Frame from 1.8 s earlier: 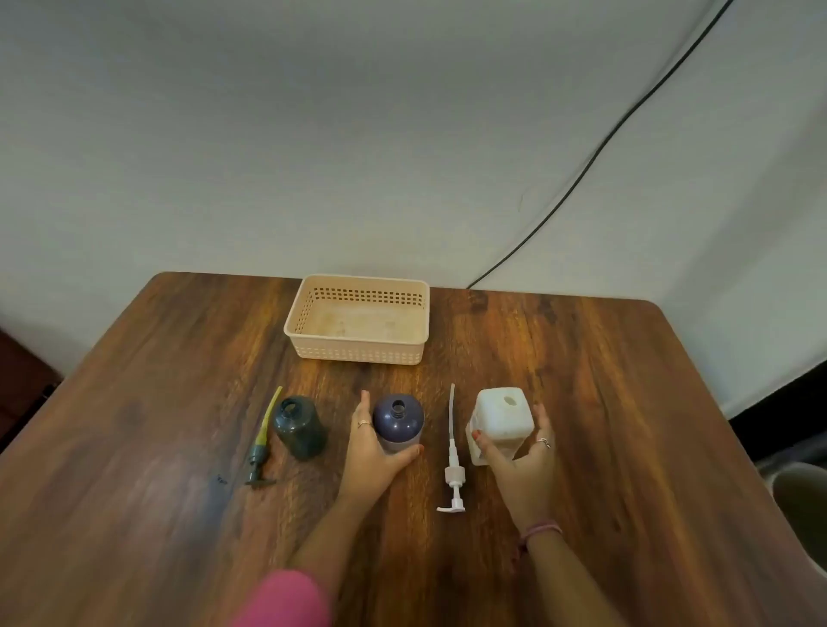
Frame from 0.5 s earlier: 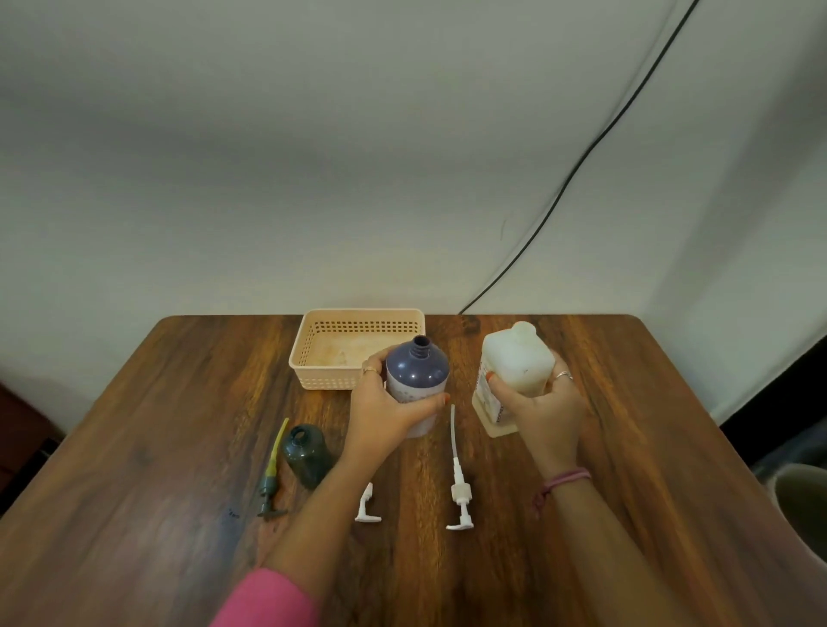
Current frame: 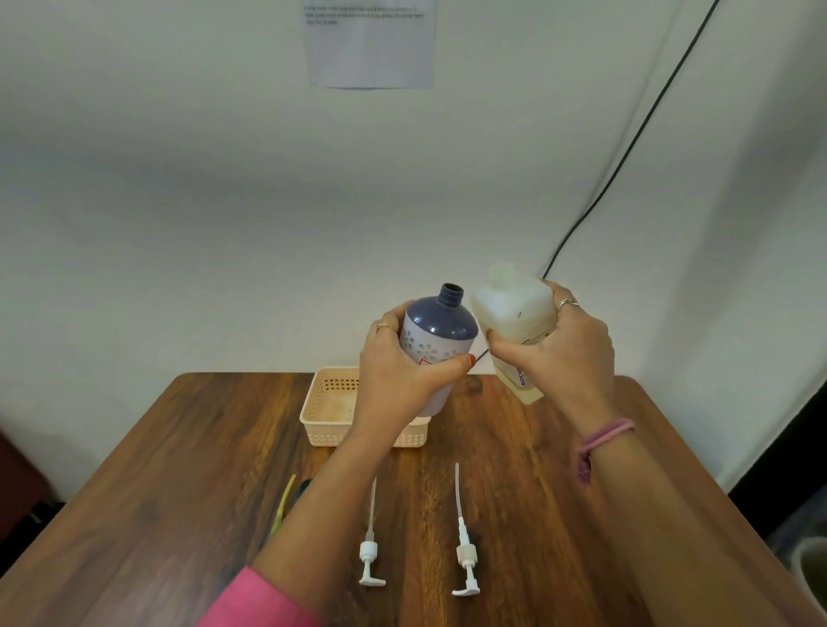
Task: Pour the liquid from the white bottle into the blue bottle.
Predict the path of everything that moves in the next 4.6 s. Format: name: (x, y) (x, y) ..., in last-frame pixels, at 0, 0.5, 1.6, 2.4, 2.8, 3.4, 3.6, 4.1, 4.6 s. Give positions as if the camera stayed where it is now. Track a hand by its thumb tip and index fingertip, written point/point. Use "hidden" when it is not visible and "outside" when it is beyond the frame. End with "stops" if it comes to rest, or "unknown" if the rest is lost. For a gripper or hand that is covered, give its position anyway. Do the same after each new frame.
white rectangular bottle: (516, 330) (514, 273) (512, 249) stops
blue bottle with pale label: (435, 349) (429, 321) stops
left hand: (472, 360)/(421, 302) (467, 332)/(411, 271) stops
right hand: (488, 331)/(530, 282) (487, 304)/(520, 224) (503, 297)/(516, 203) (508, 288)/(517, 203) stops

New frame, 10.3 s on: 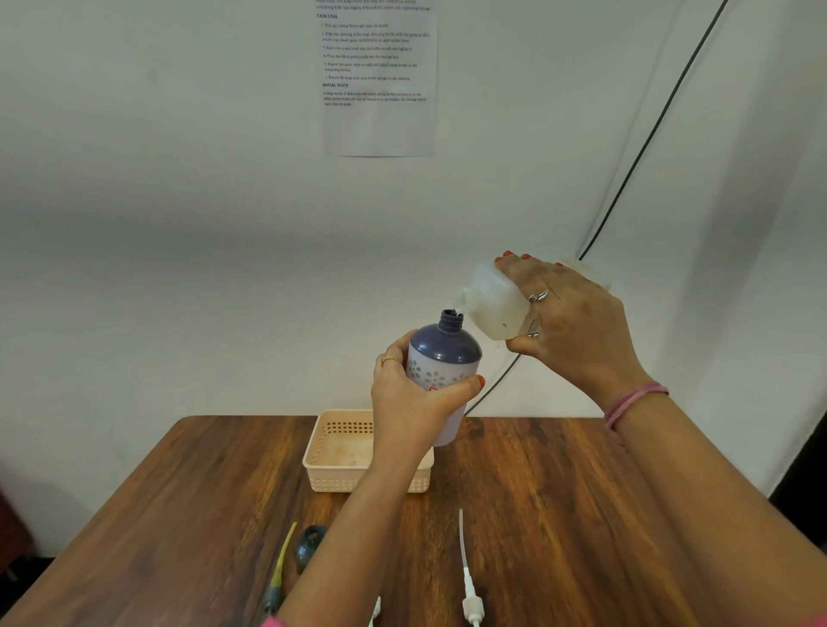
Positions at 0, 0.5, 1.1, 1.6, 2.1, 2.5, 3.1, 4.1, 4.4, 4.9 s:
white rectangular bottle: (516, 299) (517, 300) (515, 299) (513, 299) (517, 301) (517, 301) (515, 303) (511, 324) (529, 356) (532, 431)
blue bottle with pale label: (442, 375) (444, 376) (444, 376) (442, 376) (443, 378) (443, 378) (441, 382) (437, 389) (433, 402) (422, 467)
left hand: (481, 380)/(424, 331) (485, 383)/(427, 332) (483, 383)/(426, 333) (482, 381)/(424, 332) (482, 384)/(426, 334) (482, 383)/(426, 334) (479, 387)/(424, 337) (476, 395)/(420, 345) (470, 413)/(415, 362) (451, 480)/(407, 430)
right hand: (515, 336)/(509, 263) (515, 339)/(509, 263) (513, 335)/(508, 265) (511, 333)/(508, 262) (511, 336)/(510, 265) (512, 336)/(511, 264) (511, 339)/(509, 264) (497, 357)/(512, 278) (504, 365)/(541, 309) (510, 429)/(550, 391)

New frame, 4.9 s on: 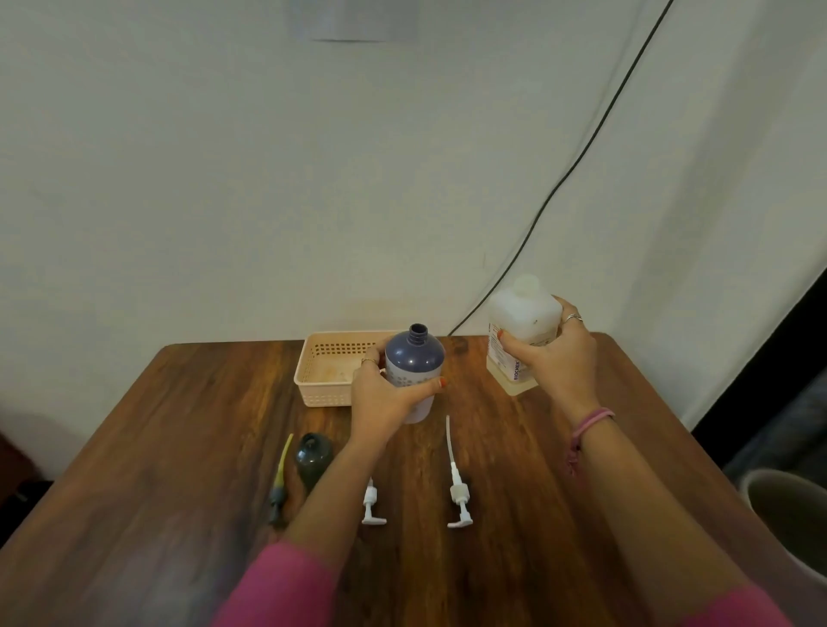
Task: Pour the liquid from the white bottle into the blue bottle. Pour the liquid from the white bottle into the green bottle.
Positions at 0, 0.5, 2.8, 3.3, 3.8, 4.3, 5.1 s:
white rectangular bottle: (521, 335) (506, 413) (490, 453) (490, 453) (490, 453) (501, 454) (486, 310)
blue bottle with pale label: (413, 372) (410, 429) (409, 461) stops
translucent green bottle: (314, 460) (314, 460) (314, 460) (303, 456) (329, 425) (353, 428) (369, 332)
left hand: (442, 383)/(398, 340) (435, 446)/(396, 403) (313, 487)/(274, 455) (330, 474)/(300, 436) (356, 443)/(330, 405) (379, 449)/(352, 409) (399, 344)/(363, 301)
right hand: (500, 334)/(539, 297) (487, 415)/(525, 382) unknown

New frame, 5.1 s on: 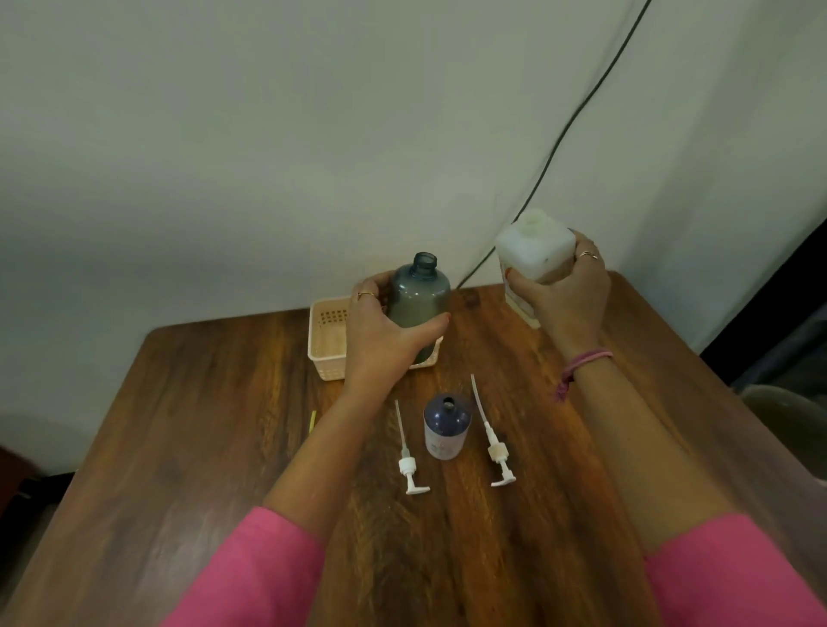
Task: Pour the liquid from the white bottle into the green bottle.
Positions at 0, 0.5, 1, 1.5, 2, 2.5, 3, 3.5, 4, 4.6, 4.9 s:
white rectangular bottle: (534, 265) (517, 146) (501, 100) (496, 82) (492, 70) (489, 66) (489, 63) (488, 61) stops
translucent green bottle: (419, 306) (423, 214) (414, 177) (409, 175) (403, 173) (398, 176) stops
left hand: (450, 315)/(400, 269) (466, 226)/(400, 171) (460, 187)/(389, 133) (454, 179)/(382, 128) (448, 178)/(374, 127) (447, 179)/(372, 129) (443, 178)/(368, 127) stops
right hand: (506, 267)/(552, 232) (492, 183)/(533, 103) (480, 147)/(512, 34) (484, 134)/(502, 13) (478, 128)/outside (476, 125)/outside (476, 123)/outside (477, 123)/outside (478, 120)/outside (477, 114)/outside (478, 109)/outside

